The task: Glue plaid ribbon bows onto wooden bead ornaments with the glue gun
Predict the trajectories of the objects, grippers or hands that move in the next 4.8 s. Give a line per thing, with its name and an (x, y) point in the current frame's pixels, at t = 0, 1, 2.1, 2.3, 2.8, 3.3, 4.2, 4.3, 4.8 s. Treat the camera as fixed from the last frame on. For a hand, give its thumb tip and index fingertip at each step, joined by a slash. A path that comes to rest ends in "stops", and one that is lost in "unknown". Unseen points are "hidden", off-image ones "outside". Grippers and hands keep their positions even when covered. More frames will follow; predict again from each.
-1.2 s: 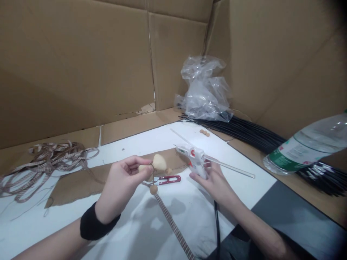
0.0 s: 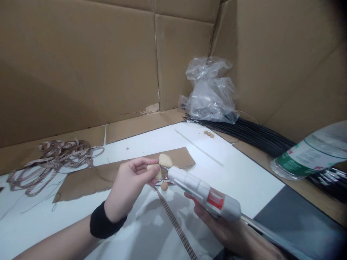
cream and brown bow ornament with wooden beads: (162, 165) (163, 166) (163, 165) (163, 165) (162, 164) (158, 159) (164, 169) (166, 172) (166, 172)
white hot glue gun: (207, 197) (209, 199) (210, 199) (211, 199) (209, 199) (210, 158) (200, 159) stops
left hand: (162, 166)/(160, 163) (160, 168)/(160, 162) (159, 167)/(159, 162) (159, 167)/(159, 162) (159, 166)/(159, 161) (155, 161)/(154, 157) (160, 170)/(161, 164) (162, 173)/(163, 167) (162, 174)/(162, 169)
right hand: (195, 205)/(187, 200) (196, 207)/(189, 201) (196, 209)/(192, 204) (196, 210)/(189, 201) (196, 204)/(196, 207) (204, 165)/(200, 157) (178, 193)/(172, 189) (170, 179)/(164, 175) (165, 175)/(162, 173)

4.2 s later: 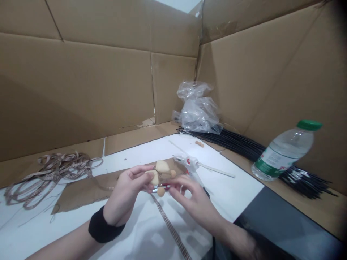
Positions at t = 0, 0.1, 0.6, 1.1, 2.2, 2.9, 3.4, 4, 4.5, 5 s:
left hand: (156, 172)/(157, 168) (158, 174)/(159, 170) (158, 176)/(158, 172) (158, 177)/(156, 175) (157, 178)/(156, 179) (157, 181)/(160, 177) (155, 169)/(160, 168) (162, 175)/(158, 184) (159, 175)/(151, 182) (163, 175)/(161, 187)
right hand: (171, 192)/(166, 189) (164, 179)/(159, 177) (160, 176)/(158, 175) (159, 178)/(164, 186) (160, 176)/(159, 176) (161, 175)/(162, 178) (165, 170)/(166, 173) (160, 178)/(160, 180) (162, 180)/(162, 183) (167, 176)/(169, 179)

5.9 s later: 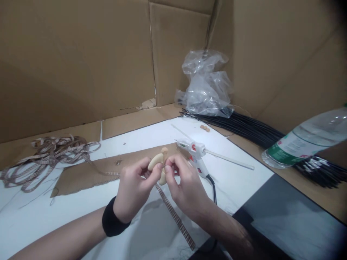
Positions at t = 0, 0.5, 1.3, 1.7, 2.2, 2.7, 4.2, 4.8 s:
cream and brown bow ornament with wooden beads: (160, 166) (161, 165) (158, 165) (165, 163) (164, 171) (163, 170) (154, 154) (155, 156)
white hot glue gun: (195, 149) (195, 149) (195, 149) (195, 149) (195, 149) (195, 149) (195, 152) (220, 174)
left hand: (159, 165)/(153, 178) (158, 164)/(151, 179) (157, 164)/(149, 179) (158, 159)/(158, 162) (162, 166)/(165, 169) (164, 167)/(163, 169) (154, 150)/(153, 153) (156, 151)/(154, 153)
right hand: (169, 168)/(166, 172) (163, 164)/(163, 166) (166, 168)/(163, 169) (166, 165)/(168, 163) (165, 169)/(164, 168) (164, 168)/(162, 166) (197, 166)/(203, 157) (209, 183)/(200, 178)

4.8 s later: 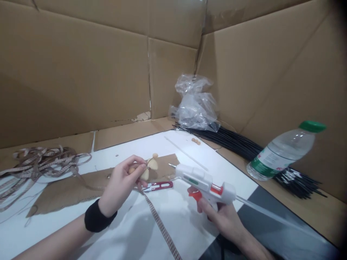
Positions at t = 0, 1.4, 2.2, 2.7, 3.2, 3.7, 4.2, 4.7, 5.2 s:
cream and brown bow ornament with wooden beads: (147, 168) (151, 175) (151, 174) (154, 179) (157, 184) (158, 190) (159, 194) (161, 195) (163, 190)
white hot glue gun: (207, 186) (195, 197) (187, 165) stops
left hand: (149, 164)/(147, 166) (149, 173)/(148, 176) (152, 170)/(150, 172) (153, 173)/(152, 177) (156, 179)/(155, 181) (158, 182)/(157, 187) (161, 187)/(159, 190) (160, 190)/(162, 193) (168, 220)/(164, 190)
right hand: (198, 196)/(191, 191) (189, 209)/(181, 202) (185, 171)/(183, 167) (186, 178)/(185, 171) (193, 209)/(192, 211) (169, 188)/(164, 193) (168, 191)/(167, 195) (168, 188)/(168, 192) (169, 183)/(170, 186)

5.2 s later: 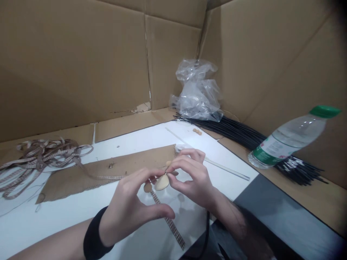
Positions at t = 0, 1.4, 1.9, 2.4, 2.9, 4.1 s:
cream and brown bow ornament with wooden beads: (163, 178) (161, 167) (160, 164) (159, 168) stops
left hand: (169, 205)/(165, 178) (155, 165)/(159, 166) (159, 165)/(160, 167) (156, 169)/(158, 174) (155, 164)/(159, 169) (154, 166)/(155, 173)
right hand: (170, 171)/(171, 174) (163, 171)/(161, 163) (165, 165)/(158, 157) (163, 168)/(158, 162) (163, 167)/(160, 161) (162, 172)/(164, 170)

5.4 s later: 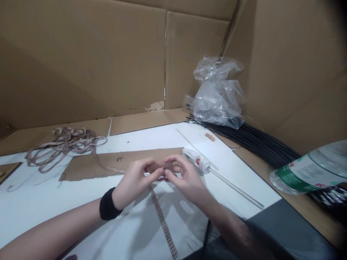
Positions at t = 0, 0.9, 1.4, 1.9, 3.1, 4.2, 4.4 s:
left hand: (162, 168)/(163, 170) (166, 170)/(163, 176) (162, 166)/(164, 170) (162, 174)/(161, 179) (160, 171)/(163, 172) (158, 166)/(163, 155) (160, 165)/(163, 161)
right hand: (167, 171)/(164, 163) (167, 171)/(165, 167) (168, 166)/(166, 162) (165, 174)/(165, 170) (166, 171)/(175, 166) (167, 170)/(175, 165) (165, 171)/(172, 165)

